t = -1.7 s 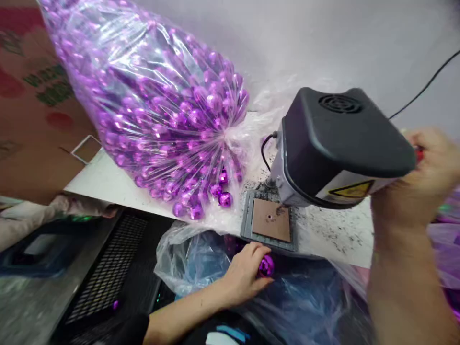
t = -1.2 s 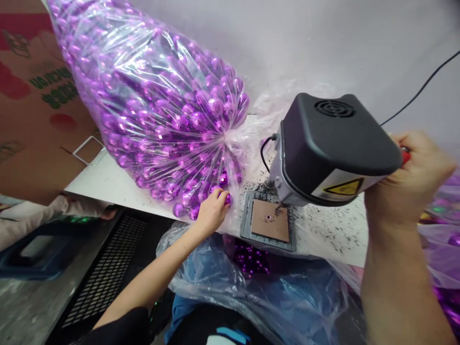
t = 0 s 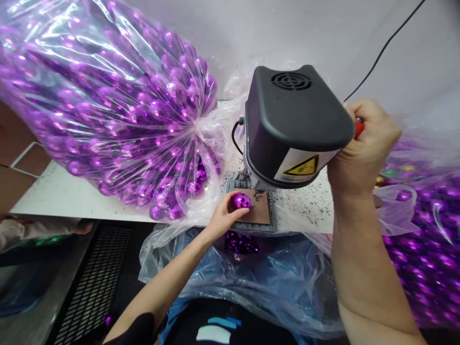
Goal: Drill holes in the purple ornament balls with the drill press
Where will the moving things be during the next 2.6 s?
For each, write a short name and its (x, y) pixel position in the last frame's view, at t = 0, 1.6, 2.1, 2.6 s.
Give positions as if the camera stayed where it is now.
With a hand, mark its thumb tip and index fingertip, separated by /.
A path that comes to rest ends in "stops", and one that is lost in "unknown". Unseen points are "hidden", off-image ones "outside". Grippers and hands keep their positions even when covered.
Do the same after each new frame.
drill press lever with red handle: (358, 127) hidden hidden (316, 217)
purple ornament ball: (241, 202) (253, 203) (251, 207) (250, 208)
left hand: (248, 209)/(242, 193) (262, 206)/(257, 195) (262, 207)/(259, 197) (261, 206)/(256, 194)

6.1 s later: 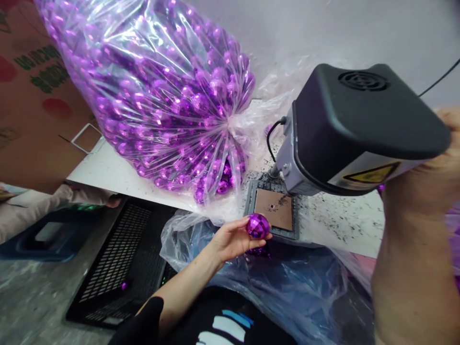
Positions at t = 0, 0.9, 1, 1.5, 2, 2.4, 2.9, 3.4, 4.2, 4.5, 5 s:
drill press lever with red handle: hidden (442, 135) (442, 135) (444, 135) (444, 135) (448, 135) (455, 154) (402, 228) (373, 234) (371, 234) (386, 235)
purple ornament ball: (257, 227) (256, 200) (255, 199) (265, 199) (273, 201) stops
left hand: (249, 217)/(262, 217) (252, 192)/(260, 191) (254, 192)/(258, 188) (271, 203)/(267, 188) (280, 209)/(277, 194) (285, 206)/(280, 196) (283, 206)/(281, 195) (285, 210)/(283, 200) (285, 210)/(280, 195) (284, 211)/(280, 196) (282, 208)/(279, 196)

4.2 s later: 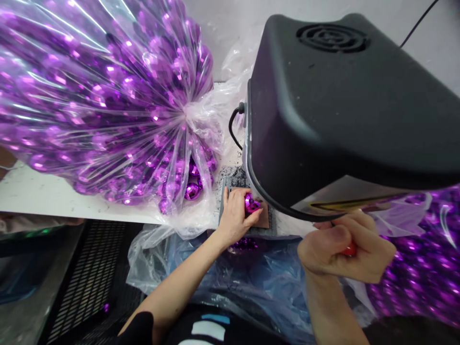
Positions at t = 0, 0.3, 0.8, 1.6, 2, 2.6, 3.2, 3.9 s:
drill press lever with red handle: (348, 249) (346, 249) (362, 249) (426, 124) (412, 128) (416, 123) stops
purple ornament ball: (193, 192) (193, 192) (193, 192) (193, 192) (189, 183) (230, 222) (235, 209) (249, 204)
left hand: (260, 211)/(254, 195) (260, 211)/(254, 195) (257, 208)/(253, 195) (212, 231)/(220, 225) (192, 195)/(204, 187) (229, 216)/(233, 213) (236, 205)/(237, 201) (256, 209)/(250, 194)
right hand: (328, 222)/(316, 224) (330, 222)/(318, 226) (337, 218)/(324, 209) (373, 106)/(369, 129) (367, 110)/(362, 125) (375, 97)/(374, 130) (379, 96)/(379, 129) (375, 97)/(378, 129)

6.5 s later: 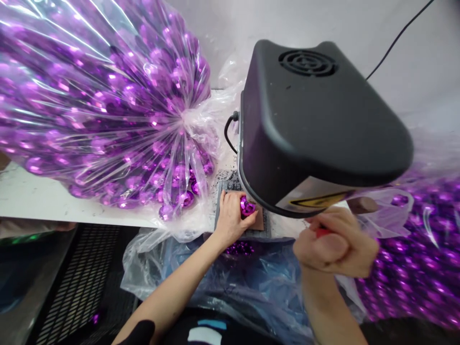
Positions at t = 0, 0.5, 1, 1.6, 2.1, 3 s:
purple ornament ball: (247, 208) (241, 262) hidden hidden hidden hidden
purple ornament ball: hidden hidden hidden (183, 205) (223, 220) (243, 204)
left hand: (254, 211)/(250, 199) (250, 270)/(248, 241) (190, 209)/(196, 204) (189, 216)/(176, 191) (216, 214)/(226, 213) (250, 209)/(243, 193)

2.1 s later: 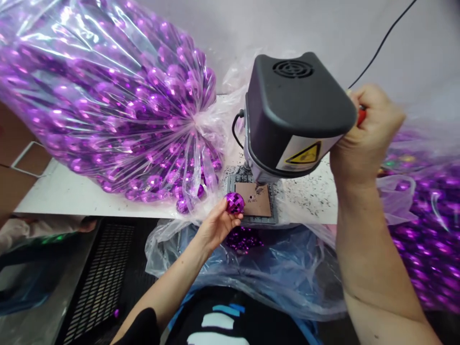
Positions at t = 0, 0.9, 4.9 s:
purple ornament ball: (234, 204) (251, 193) hidden
left hand: (229, 198)/(237, 200) (258, 198)/(251, 184) (194, 204)/(202, 202)
right hand: (338, 93)/(342, 119) (350, 82)/(344, 119) unknown

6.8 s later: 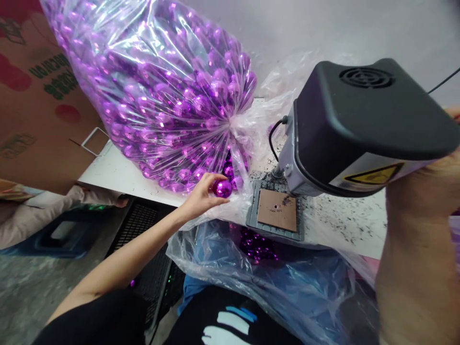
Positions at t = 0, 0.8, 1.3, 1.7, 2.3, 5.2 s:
drill press lever with red handle: (457, 119) (453, 136) (455, 136) (453, 136) (456, 138) outside
purple ornament ball: (223, 189) (268, 206) (269, 199) (279, 205) (280, 205) (277, 239)
left hand: (227, 198)/(226, 179) (271, 200)/(271, 202) (278, 199)/(273, 193) (285, 211)/(281, 195) (288, 208)/(282, 200) (281, 245)/(283, 224)
right hand: (429, 108)/(411, 136) (420, 110)/(419, 136) (435, 101)/(424, 137) (444, 101)/(417, 137) (430, 110)/(415, 137) (432, 110)/(413, 144)

